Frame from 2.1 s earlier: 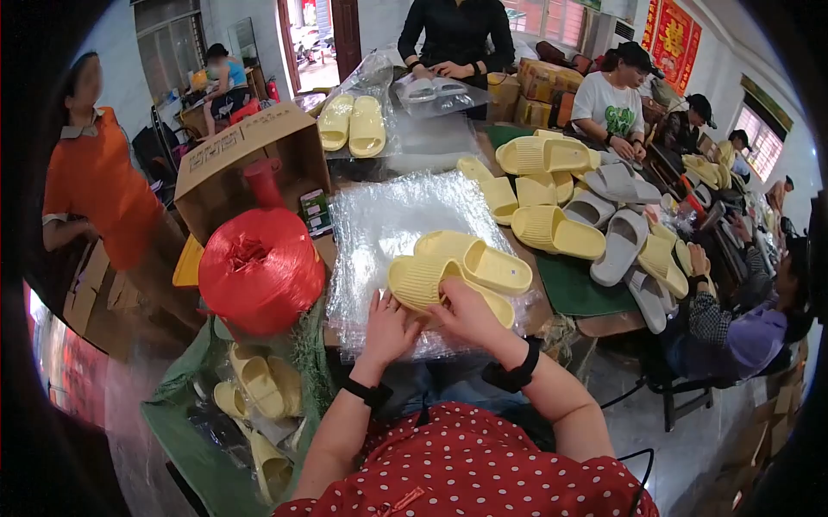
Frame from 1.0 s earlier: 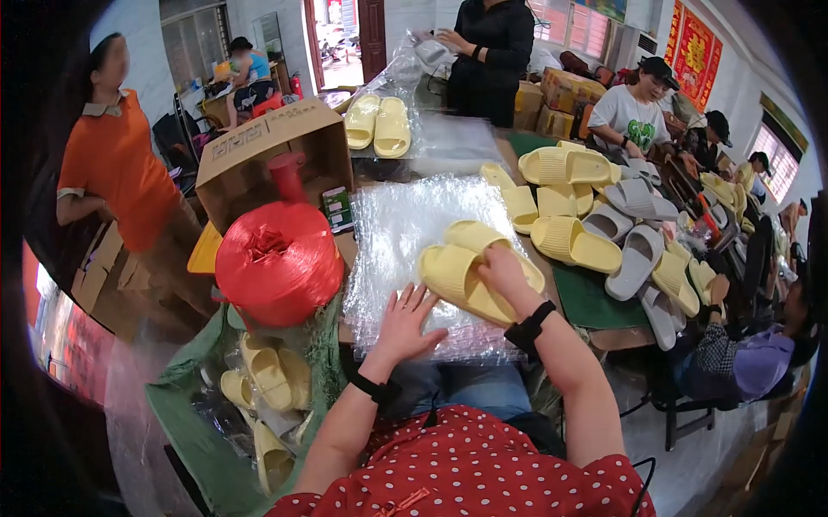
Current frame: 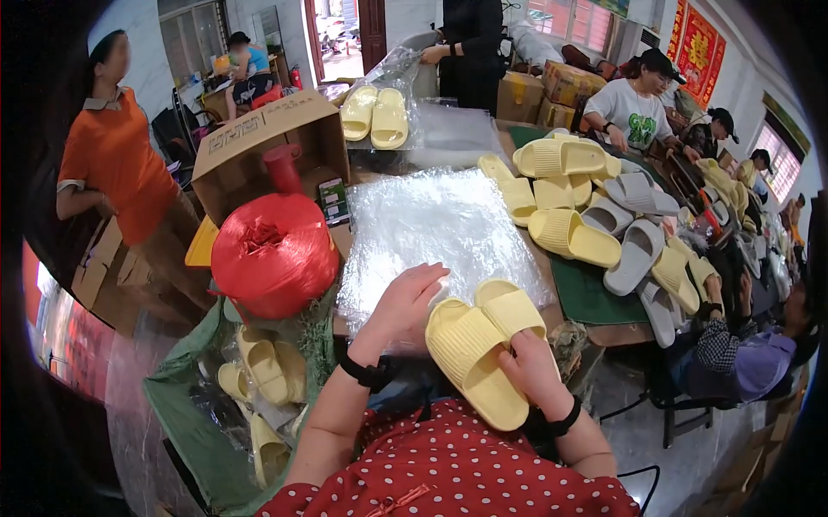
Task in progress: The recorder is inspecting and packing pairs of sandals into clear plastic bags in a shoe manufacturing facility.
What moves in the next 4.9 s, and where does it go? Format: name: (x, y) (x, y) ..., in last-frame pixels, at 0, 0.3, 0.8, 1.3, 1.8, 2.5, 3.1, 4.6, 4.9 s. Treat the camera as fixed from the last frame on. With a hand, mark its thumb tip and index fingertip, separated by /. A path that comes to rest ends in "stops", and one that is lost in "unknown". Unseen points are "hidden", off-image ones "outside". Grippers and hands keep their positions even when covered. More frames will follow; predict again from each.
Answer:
pair of yellow sandals: (486, 349) (475, 321) (453, 234) (448, 247) (448, 247) (448, 247) (449, 261) (450, 248) (448, 255)
clear plastic bag: (437, 252) (442, 255) (446, 252) (442, 263) (444, 265) (446, 267) (448, 257) stops
left hand: (437, 287)/(445, 272) (472, 317)/(487, 297) (454, 326)/(476, 305) (391, 320)/(382, 285) (388, 321)/(381, 288) (372, 333)/(383, 317) (393, 285)/(392, 291) (434, 302)/(433, 274) (434, 302)/(431, 274)
right hand: (502, 353)/(504, 340) (480, 319)/(489, 313) (450, 226)/(461, 233) (478, 343)/(478, 336) (525, 303)/(529, 280) (530, 328)/(525, 315) (539, 287)/(535, 292) (434, 311)/(446, 274) (487, 295)/(506, 268)

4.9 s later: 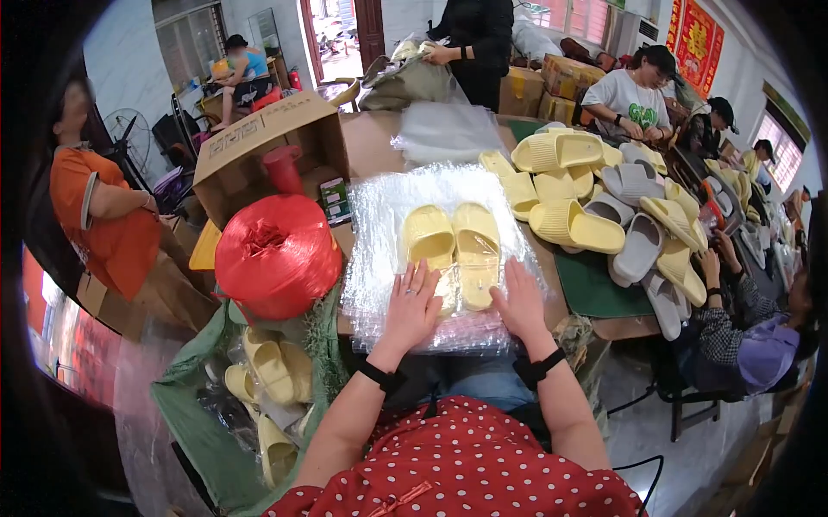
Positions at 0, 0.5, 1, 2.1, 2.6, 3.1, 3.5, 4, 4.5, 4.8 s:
pair of yellow sandals: (452, 252) (452, 245) (452, 254) (462, 234) (454, 242) (166, 322) (235, 353) (234, 346) stops
clear plastic bag: (450, 249) (451, 247) (451, 252) (462, 238) (454, 242) (165, 326) (234, 356) (232, 347) stops
left hand: (438, 299)/(435, 271) (436, 300)/(434, 271) (438, 298)/(396, 268) (420, 300)/(425, 267) (437, 313)/(434, 287) (196, 377)/(178, 371) (224, 373)/(222, 360) (246, 364)/(230, 346) (301, 309)/(299, 290) (424, 298)/(418, 266)
right hand: (491, 291)/(510, 263) (417, 318)/(424, 278) (478, 289)/(500, 260) (492, 284)/(526, 248) (474, 297)/(486, 273) (478, 309)/(486, 278) (477, 313)/(483, 284) (476, 319)/(480, 289) (470, 317)/(479, 289) (465, 318)/(476, 290)

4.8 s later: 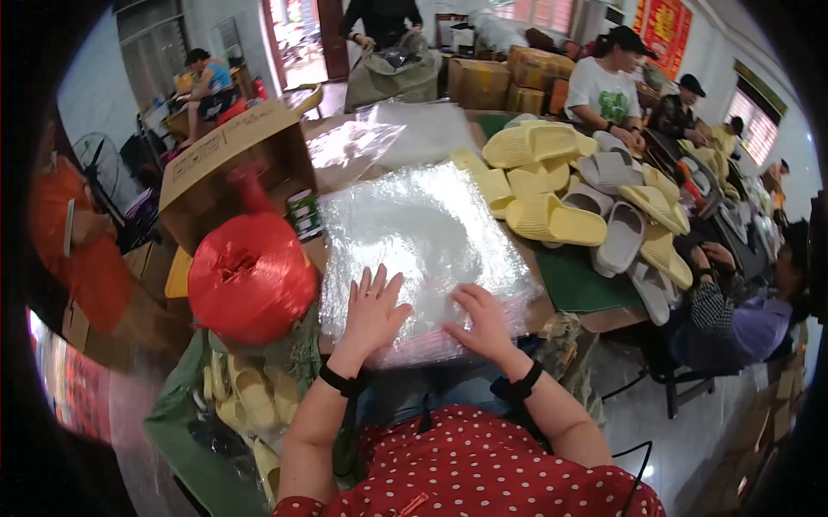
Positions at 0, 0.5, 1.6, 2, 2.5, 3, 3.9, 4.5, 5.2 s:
pair of yellow sandals: (555, 221) (550, 220) (400, 304) (407, 267) (408, 260) (423, 259) (561, 300) (557, 305) (549, 308)
left hand: (405, 309)/(397, 276) (409, 309)/(398, 279) (400, 312)/(395, 287) (409, 311)/(396, 275) (403, 309)/(396, 280) (407, 306)/(397, 280) (421, 329)/(418, 303) (439, 330)/(433, 303) (431, 320)/(430, 304)
right hand: (450, 324)/(459, 295) (537, 233)/(550, 222) (385, 340)/(396, 332) (366, 276)/(381, 272) (399, 261)/(413, 249) (420, 248)/(433, 248) (568, 299)/(567, 290) (566, 303)/(567, 290) (554, 312)/(560, 293)

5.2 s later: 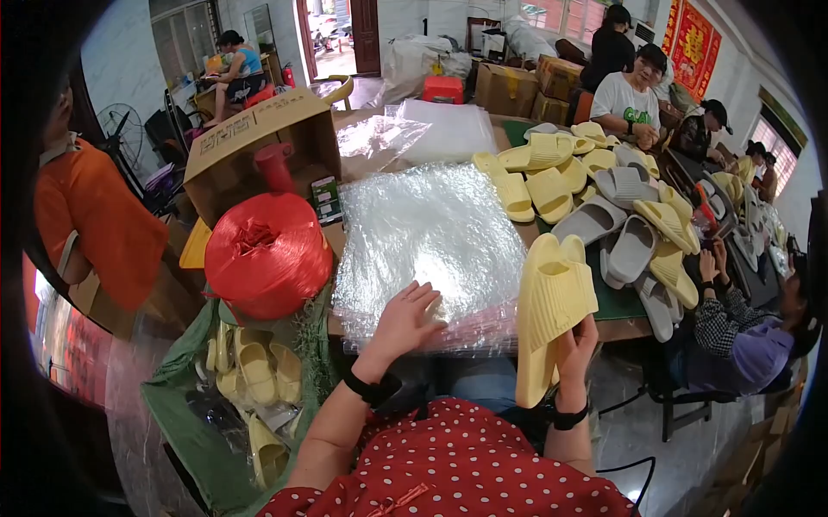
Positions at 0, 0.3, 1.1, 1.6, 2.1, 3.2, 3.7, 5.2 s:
pair of yellow sandals: (554, 310) (524, 321) (473, 287) (442, 238) (442, 233) (442, 233) (442, 233) (447, 259)
left hand: (439, 313)/(440, 297) (436, 300)/(436, 288) (463, 321)/(481, 305) (408, 306)/(407, 276) (392, 317)/(377, 281) (384, 310)/(373, 280) (372, 308)/(369, 281) (371, 287)/(376, 297)
right hand: (559, 315)/(566, 298) (533, 326)/(533, 311) (480, 291)/(489, 291) (444, 261)/(460, 238) (456, 306)/(459, 289) (474, 306)/(483, 290) (512, 301)/(511, 274) (528, 275)/(526, 283)

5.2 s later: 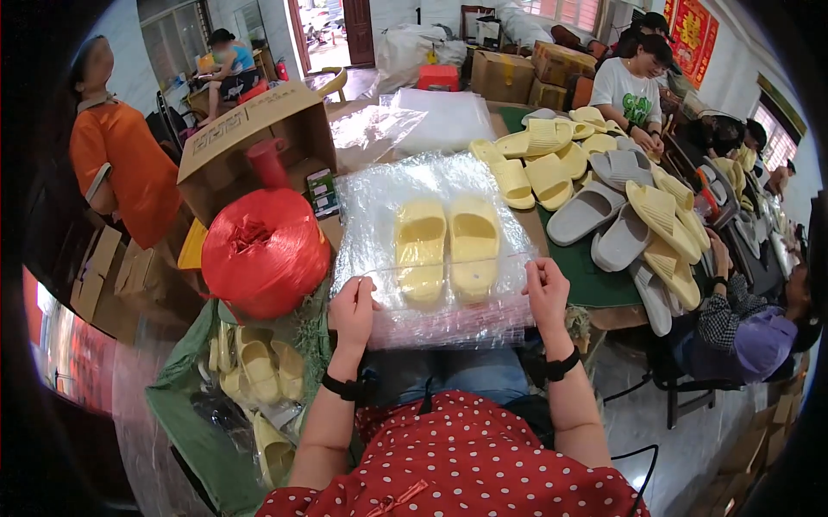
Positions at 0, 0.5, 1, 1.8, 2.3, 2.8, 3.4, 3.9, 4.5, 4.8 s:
pair of yellow sandals: (446, 249) (445, 249) (445, 239) (447, 242) (448, 245) (448, 246) (459, 235) (447, 236) (228, 399) (290, 398)
clear plastic bag: (441, 243) (439, 243) (440, 239) (445, 239) (445, 242) (446, 244) (462, 236) (450, 234) (230, 401) (293, 399)
left hand: (370, 280)/(376, 291) (376, 276)/(380, 287) (432, 295)/(429, 266) (430, 300)/(428, 270) (432, 294)/(413, 263) (426, 291)/(397, 266) (428, 290)/(414, 261) (422, 316)/(409, 282) (226, 436)/(216, 418) (305, 436)/(306, 435)
right hand: (530, 263)/(528, 272) (470, 294)/(468, 269) (442, 306)/(443, 275) (409, 311)/(415, 269) (468, 290)/(486, 259) (469, 291)/(485, 260) (490, 281)/(525, 249) (466, 306)/(479, 279) (385, 357)/(383, 350) (346, 389)/(323, 383)

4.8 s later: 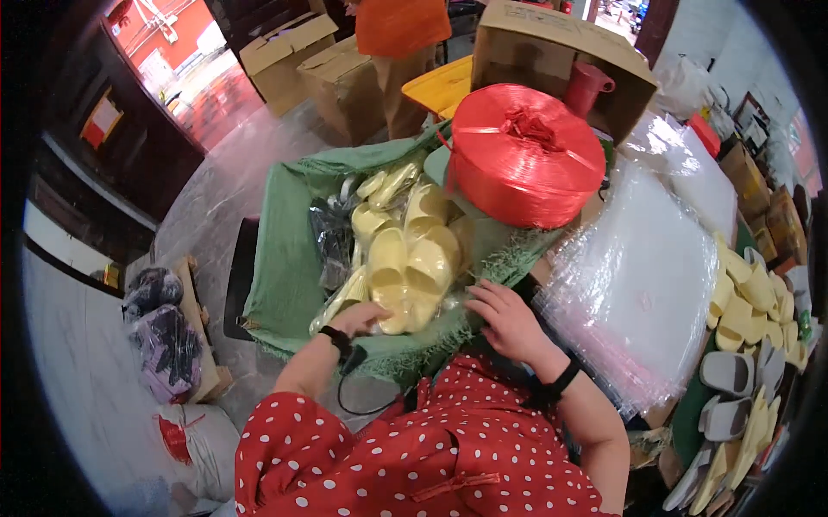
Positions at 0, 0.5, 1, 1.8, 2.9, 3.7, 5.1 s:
left hand: (388, 313)/(388, 311) (352, 373)/(351, 368) (358, 389)/(357, 377) (352, 368)/(350, 362) (308, 389)/(307, 387) (350, 337)/(343, 335) (430, 281)/(432, 257)
right hand: (488, 325)/(478, 304) (505, 332)/(503, 321) unknown

